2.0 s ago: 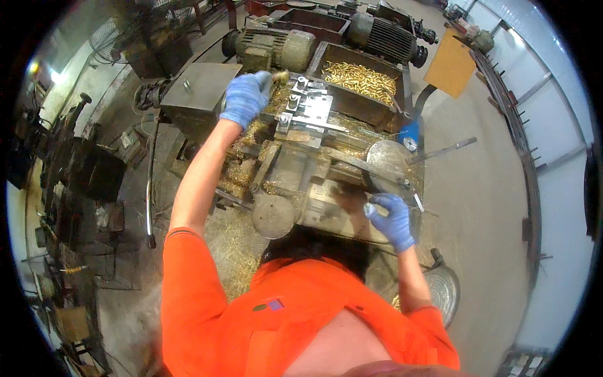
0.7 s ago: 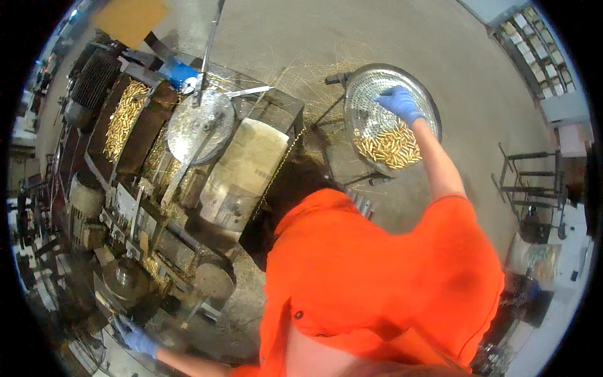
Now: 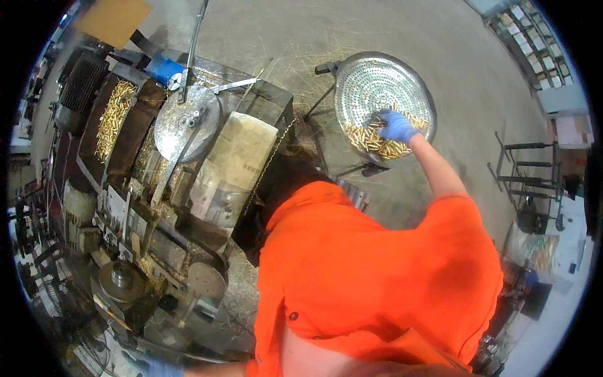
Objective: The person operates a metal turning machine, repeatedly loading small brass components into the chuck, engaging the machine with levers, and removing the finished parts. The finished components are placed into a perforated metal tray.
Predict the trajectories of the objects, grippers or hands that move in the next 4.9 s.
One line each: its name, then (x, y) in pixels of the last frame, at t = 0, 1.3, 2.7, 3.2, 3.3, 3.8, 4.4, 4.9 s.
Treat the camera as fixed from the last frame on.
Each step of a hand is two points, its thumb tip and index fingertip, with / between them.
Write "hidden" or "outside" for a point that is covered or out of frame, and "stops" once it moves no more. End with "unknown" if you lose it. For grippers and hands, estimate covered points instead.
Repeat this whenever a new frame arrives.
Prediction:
long steel feed lever with flat grip: (194, 42) (194, 42) (194, 42) (194, 42) (194, 42) (194, 42) (194, 42) (195, 29)
small brass workpiece: hidden (212, 215) hidden hidden hidden (123, 267) stops
left hand: (133, 345)/(118, 348) (194, 225)/(205, 217) (222, 349)/(226, 351) (222, 373)/(221, 373) outside (216, 368)/(214, 372) (213, 312)/(210, 312) (178, 308)/(179, 308)
right hand: (378, 132)/(379, 117) (217, 245)/(204, 234) (138, 266)/(129, 259) (139, 269)/(133, 255) (137, 269)/(132, 255) (133, 274)/(124, 266) (204, 114)/(209, 101) (204, 62)/(188, 57)

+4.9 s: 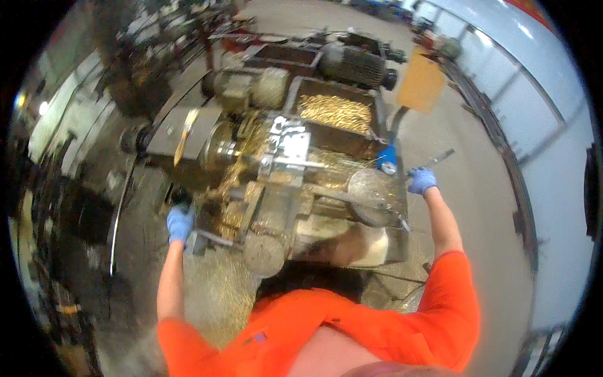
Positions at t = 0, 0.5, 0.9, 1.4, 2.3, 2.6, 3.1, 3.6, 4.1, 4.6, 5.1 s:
long steel feed lever with flat grip: (429, 165) (435, 202) (436, 246) (434, 248) (435, 218) (434, 216) (436, 236) stops
short steel crank lever with brass tip: (211, 237) (207, 237) (199, 235) (194, 233) (195, 242) (199, 273) (196, 273) (195, 272) (195, 269) stops
steel tool slide with clamped cutters: (287, 148) (281, 149) (269, 145) (266, 147) (277, 150) (277, 161) (272, 162) stops
left hand: (188, 210)/(185, 210) (182, 202)/(180, 205) (174, 201)/(172, 204) (172, 199)/(171, 203) (169, 217)/(168, 223) (168, 263)/(170, 269) (166, 264)/(169, 271) (165, 263)/(168, 268) (169, 258)/(166, 260) (186, 246)/(182, 248) (186, 246)/(182, 247)
right hand: (408, 184)/(407, 168) (418, 204)/(423, 197) (450, 266)/(455, 266) (450, 277)/(454, 278) (442, 224)/(448, 218) (451, 225)/(456, 221) (458, 248)/(461, 249) (456, 254)/(459, 256) (455, 255)/(458, 257) (455, 259)/(459, 261) (453, 264)/(458, 266)

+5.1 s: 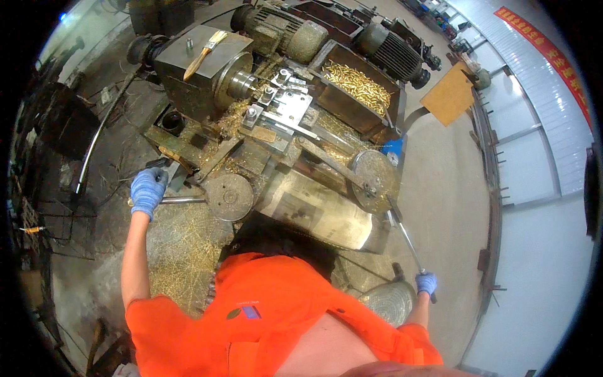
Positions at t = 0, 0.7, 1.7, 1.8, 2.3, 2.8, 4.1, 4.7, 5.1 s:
long steel feed lever with flat grip: (412, 246) (409, 250) (405, 255) (405, 256) (410, 243) (423, 189) (411, 238) stops
short steel crank lever with brass tip: (173, 200) (172, 200) (170, 200) (171, 198) (162, 202) (175, 213) (187, 245) stops
steel tool slide with clamped cutters: (284, 105) (283, 105) (282, 105) (284, 104) (279, 107) (292, 112) (267, 120) (277, 116) (268, 119)
long spiral brass shaving: hidden hidden (265, 186) (265, 186) (265, 186) (265, 186) (265, 186) (186, 123) hidden
left hand: (165, 174)/(161, 174) (164, 173)/(160, 172) (163, 173)/(159, 170) (164, 172)/(159, 170) (141, 180)/(138, 182) (148, 200)/(144, 209) (202, 179)/(196, 194) (179, 183)/(169, 186) (151, 217)/(144, 220)
right hand: (420, 274)/(423, 277) (415, 281)/(419, 284) (410, 286)/(413, 292) (409, 287)/(413, 292) (407, 244)/(416, 238) (420, 191)/(429, 182) (408, 239)/(414, 242) (408, 241)/(413, 244) (418, 263)/(425, 261)

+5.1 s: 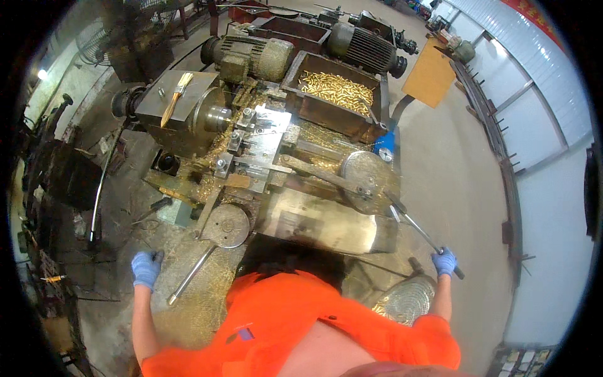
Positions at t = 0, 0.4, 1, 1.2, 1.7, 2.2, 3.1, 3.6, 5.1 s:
long steel feed lever with flat grip: (424, 234) (421, 235) (416, 236) (413, 234) (416, 236) (421, 240) (421, 233) (422, 237) (411, 248)
steel tool slide with clamped cutters: (257, 143) (254, 144) (230, 139) (220, 143) (224, 148) (226, 146) (258, 141) (257, 141) (253, 143)
left hand: (162, 255)/(156, 259) (181, 230)/(175, 230) (173, 228)/(170, 219) (187, 244)/(184, 236) (188, 246)/(185, 238) (183, 243)/(180, 235) (166, 159)/(195, 148) (189, 240)/(184, 240) (209, 257)/(200, 251)
right hand: (433, 254)/(440, 250) (444, 265)/(447, 264) (443, 267)/(445, 268) (442, 265)/(445, 264) (444, 267)/(447, 267) (443, 270)/(446, 269) (447, 268)/(452, 268) (446, 272)/(450, 273) (435, 284)/(440, 287)

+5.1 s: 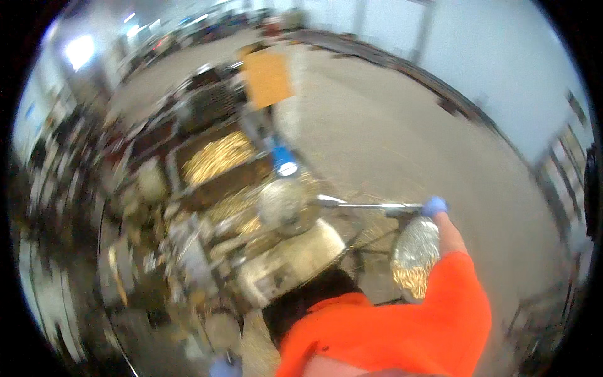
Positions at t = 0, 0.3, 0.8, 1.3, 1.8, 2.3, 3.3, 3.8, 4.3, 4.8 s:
long steel feed lever with flat grip: (379, 205) (373, 208) (389, 213) (377, 213) (357, 162) (346, 154) (388, 204) (313, 147) stops
short steel crank lever with brass tip: hidden hidden hidden hidden outside (225, 375) (191, 343) (206, 337) (203, 331) (203, 331)
steel tool slide with clamped cutters: (188, 253) hidden hidden hidden (196, 262) (193, 254) (174, 239) (188, 235) stops
left hand: (237, 353)/(228, 353) (246, 307)/(243, 310) (279, 276)/(274, 275) (246, 306)/(242, 303) outside outside (151, 329)/(158, 332) (167, 323)/(171, 324) (166, 336)/(168, 335) (192, 341)/(189, 344)
right hand: (424, 210)/(430, 207) (424, 215)/(427, 214) (421, 219)/(422, 217) (399, 217)/(400, 216) (357, 160)/(360, 156) (347, 156)/(345, 150) (366, 206)/(371, 198) (299, 165)/(301, 157) (242, 190)/(243, 179) (359, 179)/(361, 169)

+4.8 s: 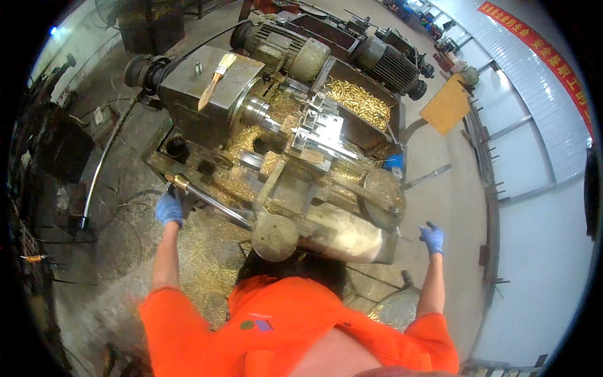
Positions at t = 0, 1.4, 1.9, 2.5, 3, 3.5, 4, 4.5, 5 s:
wooden-handled paintbrush: (217, 79) (217, 79) (217, 79) (214, 79) (279, 95) (289, 91) (290, 96) (288, 105) (284, 119)
long steel clamp lever with black tip: (100, 162) (108, 155) (134, 166) (130, 173) stops
left hand: (177, 194)/(170, 193) (92, 194)/(92, 205) (132, 220)/(126, 230) (216, 101)/(203, 83) (277, 102)/(277, 94) (288, 101)/(286, 98) (287, 99)/(285, 95) (290, 110)/(288, 105) (278, 124)/(277, 120)
right hand: (421, 227)/(426, 222) (264, 133)/(273, 127) (276, 129)/(290, 125) (328, 191)/(333, 182) (347, 219)/(354, 213) (354, 230)/(360, 224) (352, 234)/(358, 230) (357, 239)/(362, 236) (358, 244)/(363, 239)

